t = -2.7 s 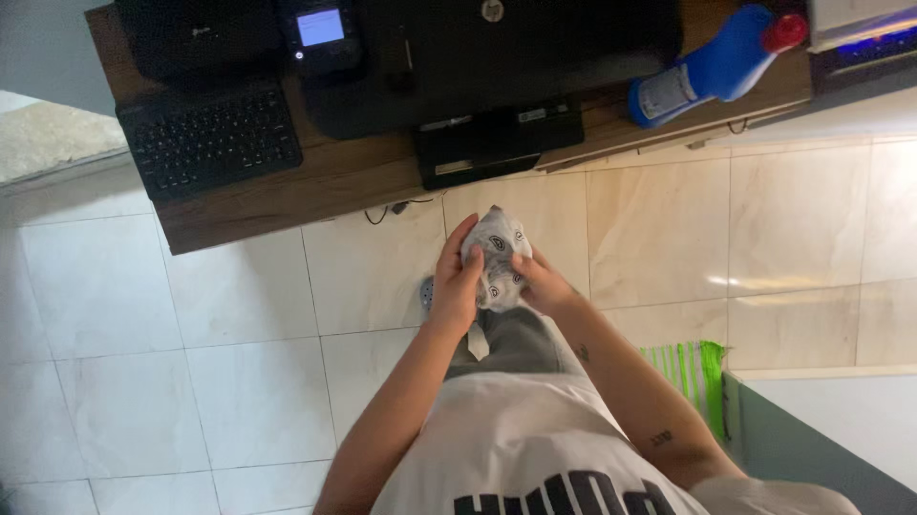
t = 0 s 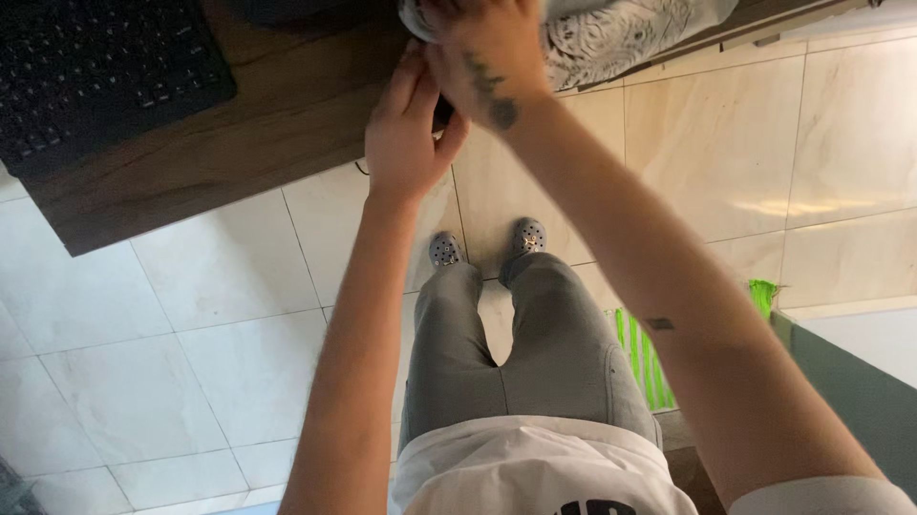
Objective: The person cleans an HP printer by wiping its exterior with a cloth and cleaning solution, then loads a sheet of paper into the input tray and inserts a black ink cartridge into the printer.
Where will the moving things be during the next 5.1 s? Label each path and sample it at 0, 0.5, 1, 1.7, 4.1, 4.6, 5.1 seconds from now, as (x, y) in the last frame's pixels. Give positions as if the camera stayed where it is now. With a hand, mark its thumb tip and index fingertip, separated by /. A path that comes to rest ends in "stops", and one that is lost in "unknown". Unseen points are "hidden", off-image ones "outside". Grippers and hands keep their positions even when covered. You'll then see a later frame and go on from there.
white patterned bandana cloth: (602, 36) hidden hidden (629, 63) hidden hidden (382, 14)
left hand: (463, 103)/(441, 53) (457, 101)/(445, 50) (453, 95)/(449, 36) (464, 25)/outside (515, 6)/(503, 17) (521, 25)/(516, 5) (522, 37)/outside

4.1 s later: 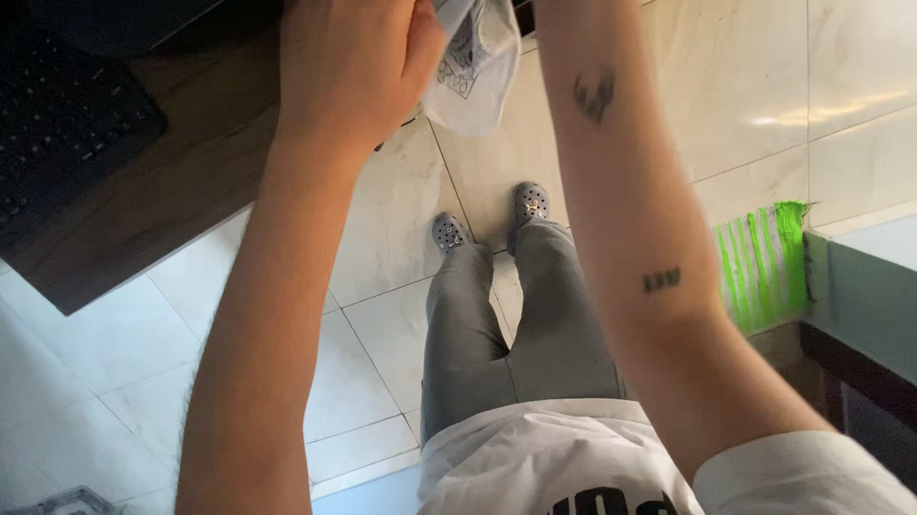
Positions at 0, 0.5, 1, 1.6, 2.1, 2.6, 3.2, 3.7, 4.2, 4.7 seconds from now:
white patterned bandana cloth: hidden hidden (287, 32) (598, 61) (580, 46) (561, 30) outside (491, 41) (468, 52) (298, 199)
left hand: (416, 10)/(407, 24) (428, 30)/(419, 7) (431, 46)/outside (455, 83)/outside (427, 102)/(375, 35) (397, 126)/(370, 74) (372, 151)/(359, 121) (375, 179)/(358, 143) (377, 195)/(365, 168) (403, 190)/(384, 153)

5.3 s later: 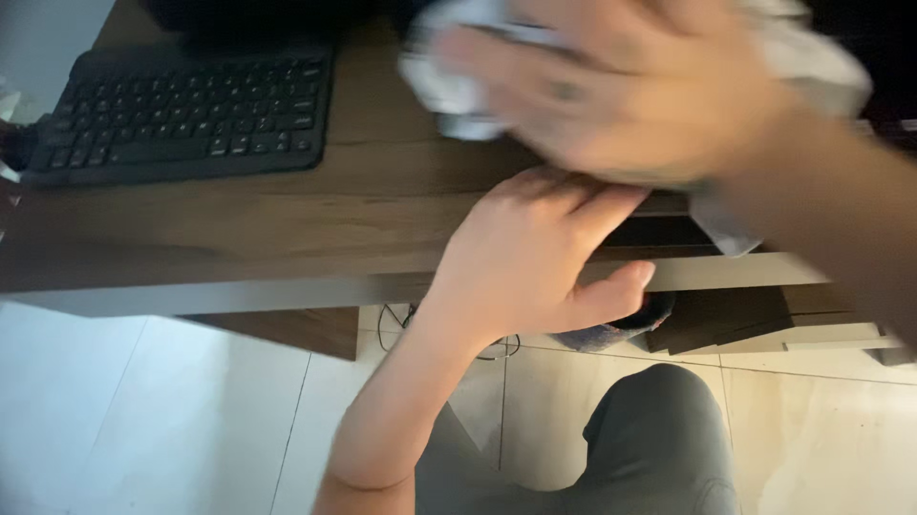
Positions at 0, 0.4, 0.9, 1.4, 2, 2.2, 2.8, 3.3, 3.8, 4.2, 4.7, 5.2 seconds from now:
white patterned bandana cloth: (466, 79) (697, 102) (809, 130) (889, 149) (828, 240) (710, 193) (730, 191) (830, 205) (822, 216) (850, 234) outside (750, 398)
left hand: (639, 272)/(631, 188) (629, 276)/(633, 192) (624, 270)/(632, 193) (618, 272)/(633, 193) (630, 268)/(629, 194) (633, 262)/(630, 192) (628, 261)/(622, 190) (632, 262)/(621, 190) (633, 267)/(630, 196) (633, 268)/(633, 197) (612, 255)/(622, 180) (726, 373)/(728, 310)
right hand: (532, 105)/(481, 54) (694, 91)/(675, 55) unknown

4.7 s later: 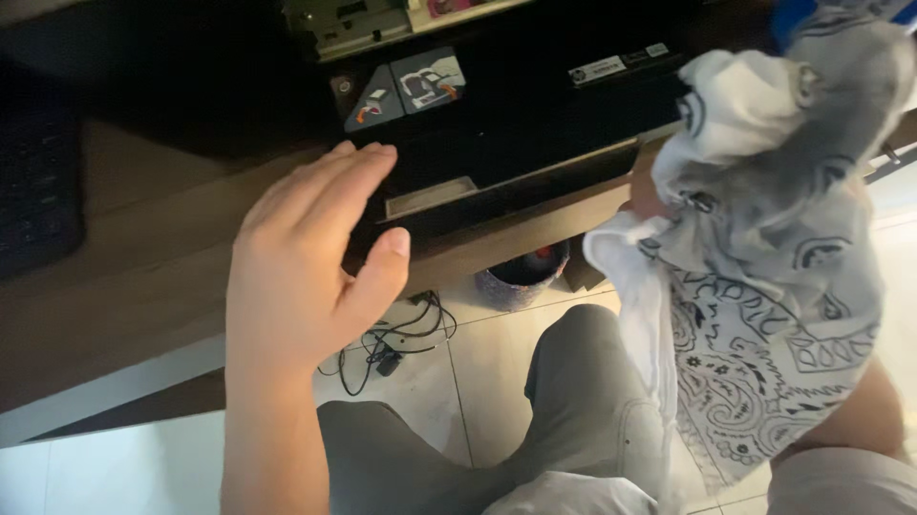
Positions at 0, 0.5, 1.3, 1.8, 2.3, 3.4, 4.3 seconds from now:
white patterned bandana cloth: (767, 243) (592, 313) (575, 318) (571, 315) (618, 347) (546, 372) (636, 274)
left hand: (400, 231)/(386, 152) (526, 312)/(518, 252) (521, 297)/(529, 315) (517, 294)/(513, 311) (541, 353)/(523, 339) (546, 337)/(516, 265) (618, 272)/(590, 209)
right hand: (673, 165)/(672, 114) (595, 268)/(575, 240) (647, 233)/(596, 241) (667, 274)/(655, 289) (719, 343)/(689, 312) (630, 316)/(603, 269) (656, 305)/(690, 221)

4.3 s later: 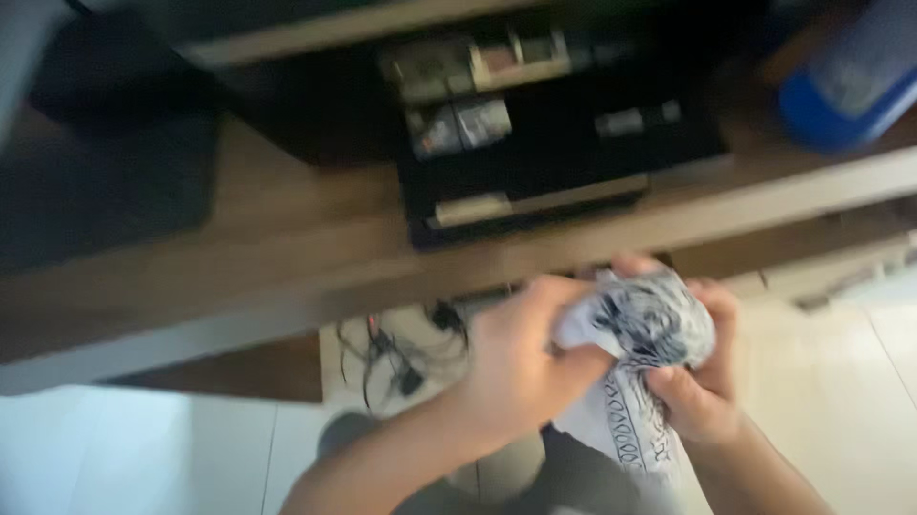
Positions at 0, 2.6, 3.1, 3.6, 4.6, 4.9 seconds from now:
white patterned bandana cloth: (638, 343) (600, 155) (752, 217) (734, 226) (652, 204) (516, 173)
left hand: (617, 336)/(598, 282) (544, 246)/(533, 178) (539, 243)/(527, 179) (550, 246)/(538, 182) (545, 247)/(534, 182) (551, 252)/(533, 197)
right hand: (659, 376)/(691, 304) (579, 137)/(579, 98) (654, 174)/(654, 133) (633, 163)/(629, 123) (594, 141)/(585, 106) (453, 118)/(424, 83)

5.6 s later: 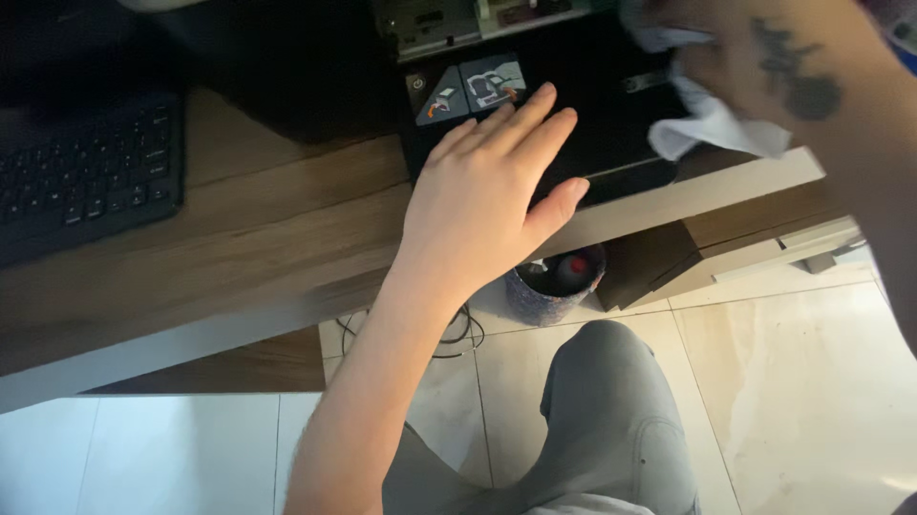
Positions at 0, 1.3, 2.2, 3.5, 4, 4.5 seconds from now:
white patterned bandana cloth: (702, 114) (764, 140) (743, 120) (619, 56) (658, 178) outside
left hand: (579, 183)/(562, 112) (521, 169)/(491, 111) (510, 158)/(488, 130) (434, 117)/(428, 158) (421, 106)/(412, 133) (383, 49)/(380, 87)
right hand: (681, 65)/(665, 22) (759, 84)/(737, 29) (695, 47)/(656, 20) (487, 121)/(448, 103) (670, 144)/(629, 116) outside

